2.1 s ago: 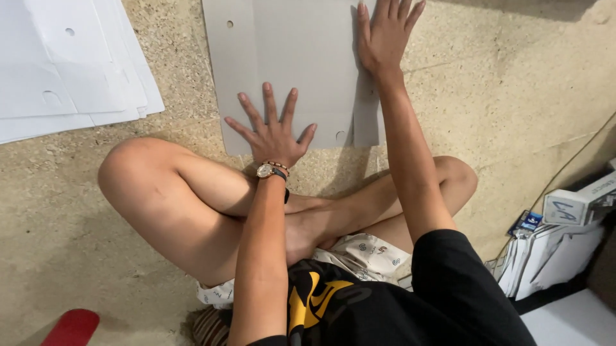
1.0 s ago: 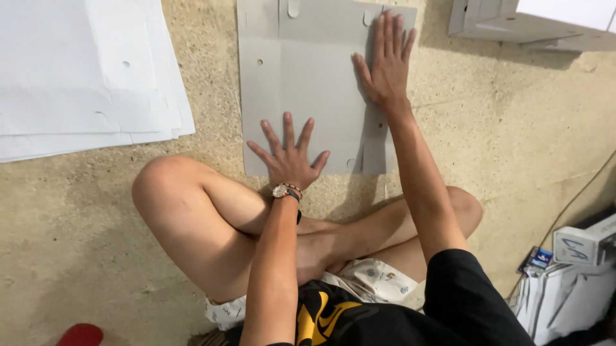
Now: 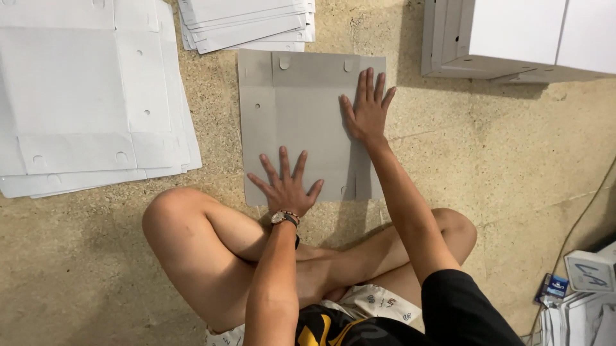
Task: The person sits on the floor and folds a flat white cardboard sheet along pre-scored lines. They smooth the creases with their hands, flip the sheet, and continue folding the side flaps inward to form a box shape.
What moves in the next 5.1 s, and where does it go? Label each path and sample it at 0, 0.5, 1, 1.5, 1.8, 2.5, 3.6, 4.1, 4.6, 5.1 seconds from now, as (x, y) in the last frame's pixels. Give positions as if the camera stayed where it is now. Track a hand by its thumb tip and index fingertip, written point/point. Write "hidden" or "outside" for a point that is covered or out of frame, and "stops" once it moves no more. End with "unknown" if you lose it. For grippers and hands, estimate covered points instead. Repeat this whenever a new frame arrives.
left hand: (319, 181)/(305, 150) (317, 180)/(303, 150) (322, 179)/(301, 151) (319, 179)/(304, 149) (319, 181)/(305, 150) (322, 180)/(301, 151) (314, 176)/(301, 146) (321, 177)/(300, 148) (312, 169)/(286, 146) (299, 117)/(271, 99)
right hand: (341, 97)/(362, 72) (339, 149)/(356, 126) (344, 105)/(358, 81) (339, 136)/(354, 111) (342, 106)/(358, 82) (341, 93)/(362, 71) (336, 142)/(354, 118) (337, 150)/(357, 127) (330, 165)/(354, 143) (328, 164)/(353, 142)

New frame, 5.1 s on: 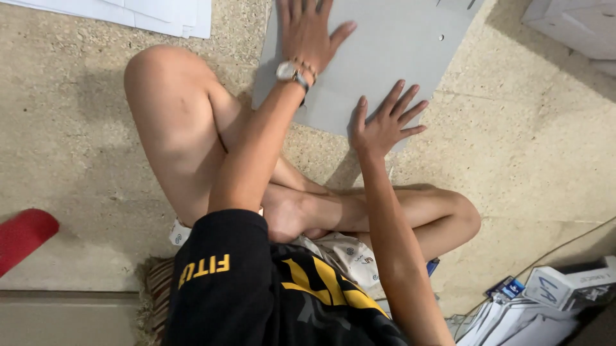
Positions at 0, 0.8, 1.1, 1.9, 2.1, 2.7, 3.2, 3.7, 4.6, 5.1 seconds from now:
left hand: (358, 20)/outside (362, 2)/outside (334, 83)/(313, 41) outside (352, 46)/outside (337, 94)/(310, 47) (337, 91)/(311, 46) (337, 92)/(312, 46) (334, 89)/(312, 46) (327, 84)/(312, 45)
right hand: (365, 97)/(405, 82) (367, 98)/(407, 82) (368, 99)/(408, 82) (365, 99)/(406, 83) (365, 99)/(406, 83) (356, 99)/(394, 81) outside (361, 17)/outside outside (353, 25)/outside

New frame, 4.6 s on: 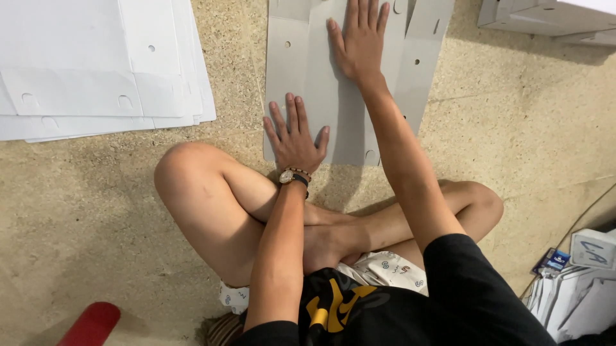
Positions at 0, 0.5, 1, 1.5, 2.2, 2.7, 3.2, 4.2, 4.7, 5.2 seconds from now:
left hand: (326, 126)/(298, 97) (320, 124)/(298, 97) (314, 125)/(298, 98) (315, 124)/(298, 97) (316, 124)/(298, 97) (315, 123)/(297, 97) (316, 124)/(299, 97) (317, 125)/(300, 99) (376, 58)/(373, 21) (321, 98)/(317, 64)
right hand: (331, 23)/outside (327, 68)/(351, 36) (320, 112)/(342, 83) (321, 43)/(345, 10) (326, 25)/outside (321, 84)/(345, 53) (327, 88)/(350, 58) (386, 97)/(394, 58) stops

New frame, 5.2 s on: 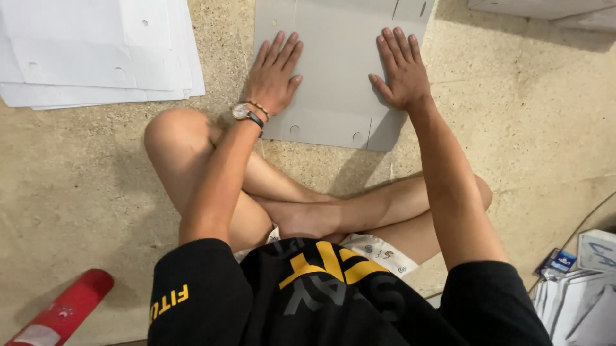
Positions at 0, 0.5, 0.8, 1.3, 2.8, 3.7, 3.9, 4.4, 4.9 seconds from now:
white and grey cardboard box sheet: (337, 56) (337, 51) (337, 51) (328, 64) (329, 49) stops
left hand: (306, 77)/(303, 43) (303, 29)/outside (279, 80)/(247, 47) (281, 106)/(243, 75) (338, 122)/(308, 83) stops
right hand: (371, 76)/(380, 39) (455, 59)/(502, 29) (388, 111)/(420, 95) (385, 114)/(406, 104) (342, 14)/outside (321, 162)/(338, 135) (346, 79)/(360, 60) (338, 36)/(368, 3) (316, 167)/(340, 142)

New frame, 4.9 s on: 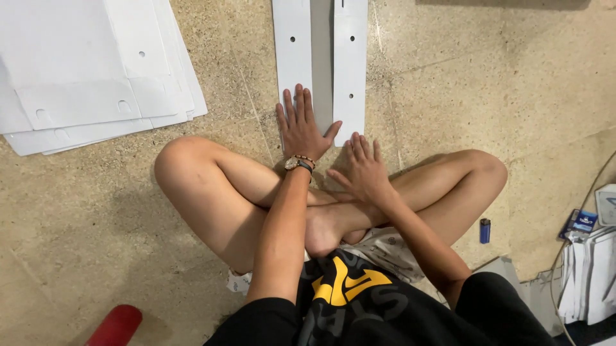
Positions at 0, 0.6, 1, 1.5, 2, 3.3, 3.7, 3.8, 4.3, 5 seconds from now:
right hand: (327, 168)/(346, 141) (334, 23)/outside (325, 141)/(348, 106) (335, 90)/(360, 64) (330, 52)/(362, 20) unknown

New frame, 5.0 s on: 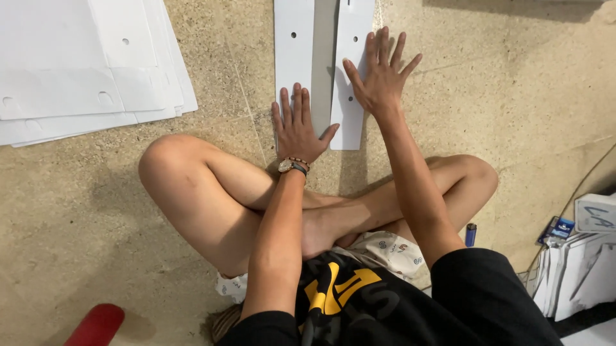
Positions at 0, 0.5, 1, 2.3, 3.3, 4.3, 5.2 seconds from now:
right hand: (345, 64)/(374, 33) (343, 78)/(371, 49) (338, 90)/(365, 68) (338, 132)/(360, 114) (337, 165)/(356, 149) (360, 13)/outside (343, 84)/(373, 51)

